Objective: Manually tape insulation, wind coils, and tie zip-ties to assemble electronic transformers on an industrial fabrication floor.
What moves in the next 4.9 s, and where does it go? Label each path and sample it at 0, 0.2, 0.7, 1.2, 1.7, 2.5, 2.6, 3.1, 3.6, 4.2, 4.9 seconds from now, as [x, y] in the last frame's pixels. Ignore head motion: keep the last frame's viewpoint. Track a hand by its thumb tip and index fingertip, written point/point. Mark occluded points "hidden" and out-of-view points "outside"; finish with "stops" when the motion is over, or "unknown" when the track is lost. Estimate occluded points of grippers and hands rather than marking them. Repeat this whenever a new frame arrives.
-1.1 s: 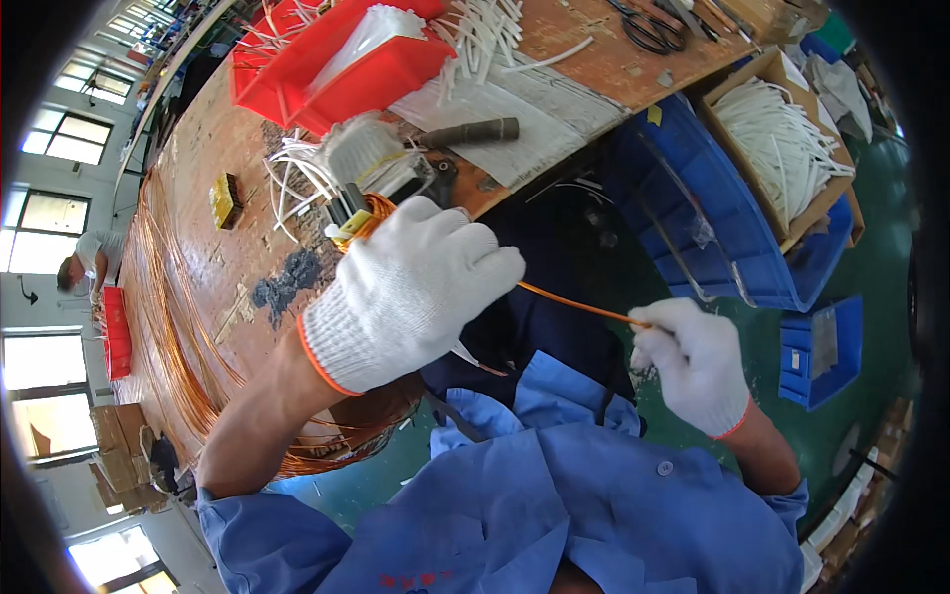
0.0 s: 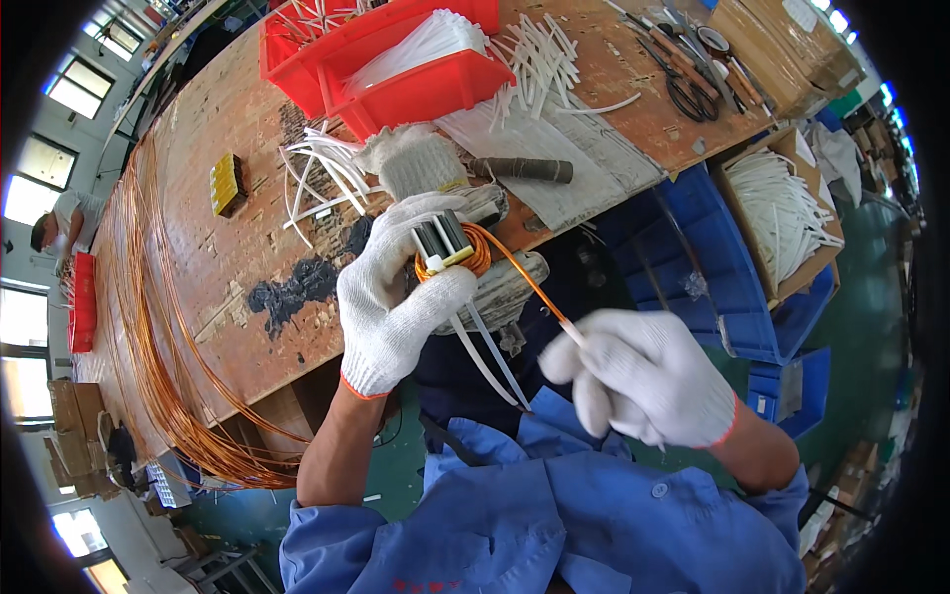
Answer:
white zip tie: [494, 350] [494, 350] [494, 350] [494, 350] [494, 350] [461, 281] [459, 278] [462, 262] [455, 271] stops
white-sleeved copper wire lead: [570, 330] [548, 301] [539, 353] [460, 269] [441, 275] [449, 277] [447, 280] [444, 280] stops
left hand: [471, 284]/[461, 224] [469, 281]/[459, 226] [470, 273]/[451, 221] [433, 310]/[390, 210] [439, 294]/[424, 185] [445, 294]/[440, 193] [448, 295]/[440, 192] [458, 299]/[437, 195] stops
right hand: [586, 337]/[562, 376] [514, 249]/[498, 295] [509, 288]/[488, 331] [462, 347]/[489, 317] [528, 235]/[520, 223] [461, 336]/[473, 340] [456, 330]/[469, 340] [453, 316]/[467, 307] [449, 316]/[472, 328] [447, 319]/[459, 310] [440, 314]/[456, 299]

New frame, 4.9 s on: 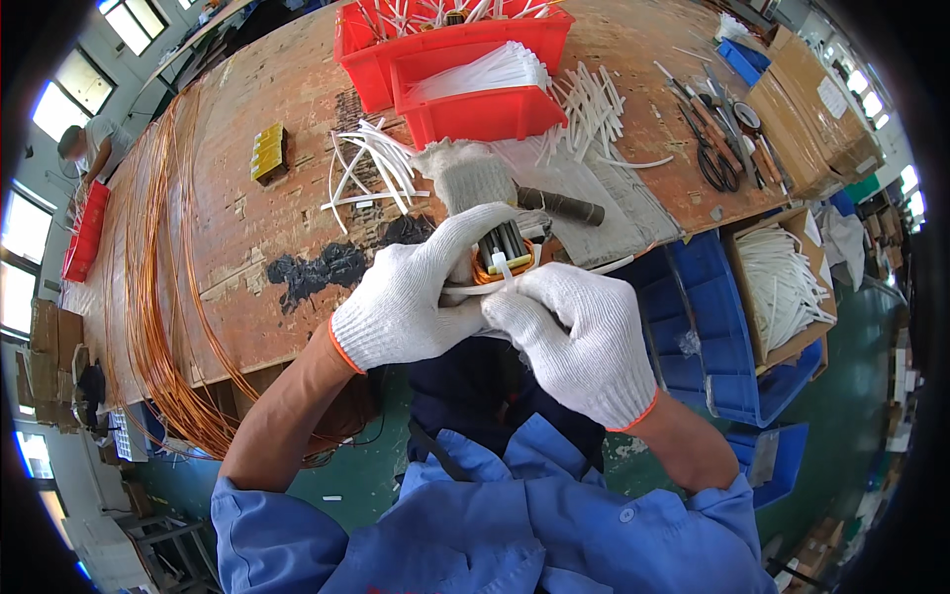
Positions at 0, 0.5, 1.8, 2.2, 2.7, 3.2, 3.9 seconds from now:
copper-wound transformer: [503, 252] [499, 256] [479, 258] [479, 261] [499, 252] [496, 251] [505, 241]
white zip tie: [505, 270] [504, 283] hidden hidden [519, 307] [506, 298] [523, 367]
left hand: [491, 306]/[494, 207] [496, 308]/[496, 208] [491, 292]/[492, 205] [490, 300]/[489, 208] [489, 296]/[491, 207] [475, 292]/[488, 197] [537, 264]/[496, 232]
right hand: [485, 311]/[499, 302] [479, 308]/[527, 249] [510, 250]/[502, 256] [509, 173]/[497, 176] [501, 343]/[536, 246] [520, 314]/[494, 328] [562, 342]/[582, 326]

